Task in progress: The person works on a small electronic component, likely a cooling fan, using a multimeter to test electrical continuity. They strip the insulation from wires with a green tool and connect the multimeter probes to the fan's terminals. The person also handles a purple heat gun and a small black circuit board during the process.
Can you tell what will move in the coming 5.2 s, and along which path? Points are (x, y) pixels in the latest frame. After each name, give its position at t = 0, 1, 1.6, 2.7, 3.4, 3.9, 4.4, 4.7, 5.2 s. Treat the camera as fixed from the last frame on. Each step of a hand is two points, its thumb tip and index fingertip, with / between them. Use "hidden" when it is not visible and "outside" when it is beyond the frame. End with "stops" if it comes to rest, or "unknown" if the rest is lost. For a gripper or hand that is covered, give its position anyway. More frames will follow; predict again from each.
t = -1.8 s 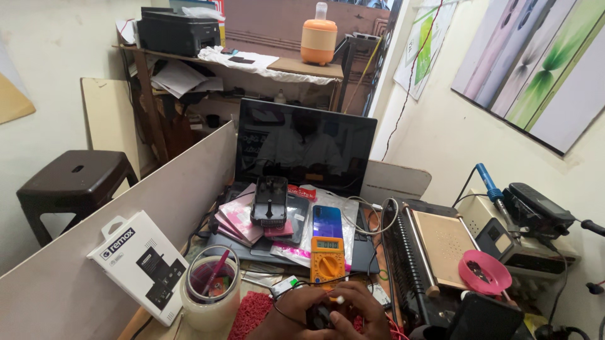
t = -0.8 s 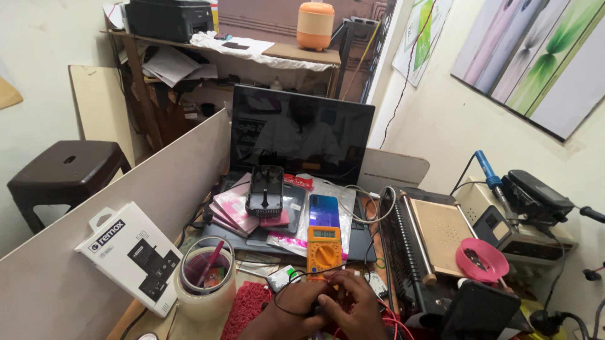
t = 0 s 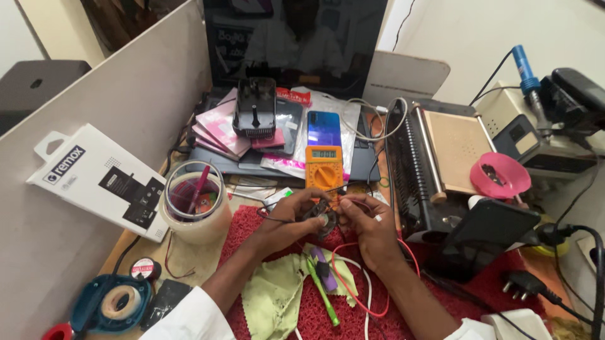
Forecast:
small black cooling fan with wires: (322, 219) (319, 227) (315, 225) (310, 215) (307, 213) (298, 206) (296, 205) (297, 204) (304, 210)
left hand: (322, 222)/(327, 202) (327, 230)/(331, 218) (322, 225)/(325, 216) (320, 220)/(322, 212) (319, 215)/(319, 207) (311, 202)/(310, 197) (309, 199)/(310, 192) (315, 200)/(312, 194) (318, 204)/(315, 196)
right hand: (346, 203)/(342, 199) (347, 206)/(345, 201) (335, 217)/(337, 208) (335, 218)/(332, 212) (343, 210)/(341, 205) (344, 206)/(340, 200) (337, 213)/(332, 203) stops

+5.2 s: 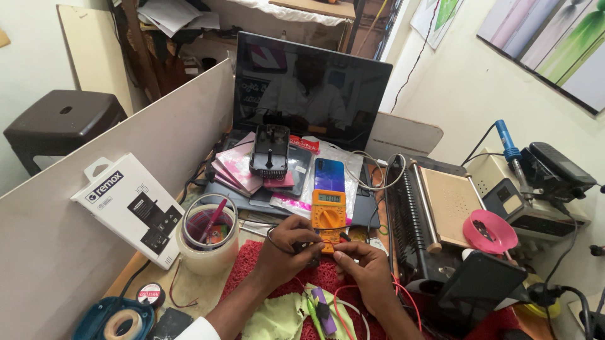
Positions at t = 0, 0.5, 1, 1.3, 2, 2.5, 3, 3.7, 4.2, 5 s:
left hand: (320, 247)/(317, 240) (319, 247)/(317, 240) (320, 249)/(319, 242) (320, 250)/(320, 243) (320, 250)/(321, 244) (326, 256)/(326, 246) (324, 251)/(324, 246) (321, 247)/(321, 242) (319, 246)/(320, 239) (326, 258)/(320, 249)

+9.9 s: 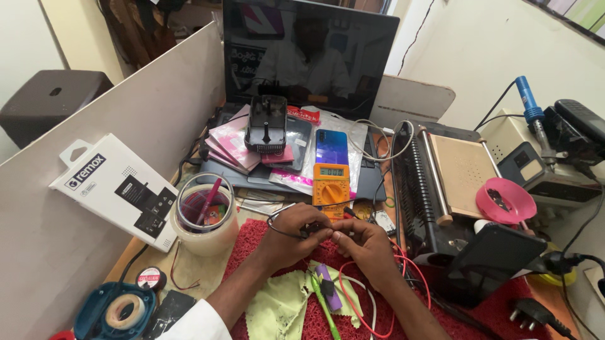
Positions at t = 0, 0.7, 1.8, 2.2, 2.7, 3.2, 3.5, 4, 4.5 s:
right hand: (336, 235)/(332, 230) (336, 235)/(332, 230) (335, 237)/(331, 230) (335, 237)/(332, 230) (336, 237)/(332, 230) (346, 229)/(339, 223) (344, 230)/(338, 226) (348, 226)/(341, 230) (350, 226)/(342, 234)

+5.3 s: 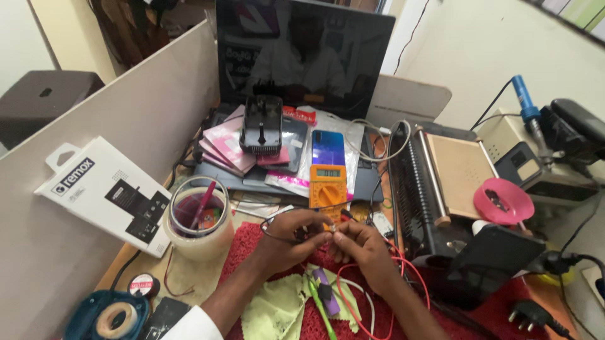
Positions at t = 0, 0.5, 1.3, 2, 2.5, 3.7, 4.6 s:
small black cooling fan with wires: (302, 234) (302, 231) (299, 237) (297, 244) (298, 244) (298, 243) (301, 247)
purple cylindrical battery: (325, 291) (325, 291) (330, 283) (334, 255) (330, 270) (326, 253) (326, 253)
green precision screwdriver: (322, 312) (322, 312) (322, 312) (322, 312) (322, 312) (360, 265) (360, 242)
left hand: (326, 238)/(329, 224) (325, 235)/(323, 227) (303, 210)/(297, 204) (306, 211)/(307, 202) (303, 206)/(304, 198) (308, 210)/(312, 198) (317, 221)/(325, 214)
right hand: (338, 235)/(332, 240) (334, 237)/(328, 237) (321, 278)/(324, 266) (334, 244)/(336, 232) (324, 249)/(345, 254) (356, 250)/(346, 240) (350, 232)/(350, 228)

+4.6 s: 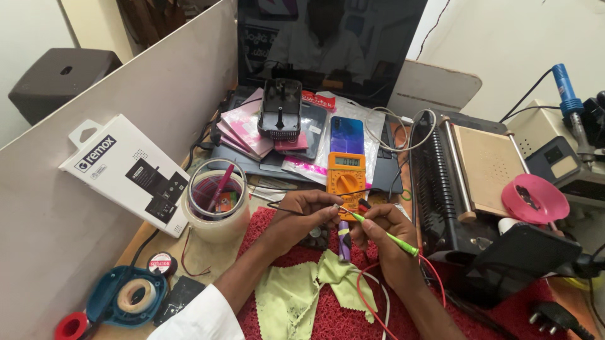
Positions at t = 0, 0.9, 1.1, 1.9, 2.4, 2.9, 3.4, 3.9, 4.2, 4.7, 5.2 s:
green precision screwdriver: (384, 234) (380, 234) (383, 233) (385, 233) (382, 230) (388, 230) (387, 229) (388, 227) (389, 227) (387, 223) (391, 222)
right hand: (367, 223)/(367, 218) (361, 226)/(361, 221) (366, 225)/(365, 220) (372, 227)/(367, 216) (369, 226)/(365, 216) (375, 224)/(369, 216) (374, 223)/(368, 217) (375, 225)/(370, 217) (376, 225)/(371, 217) (377, 222)/(373, 213) (380, 222)/(375, 209)

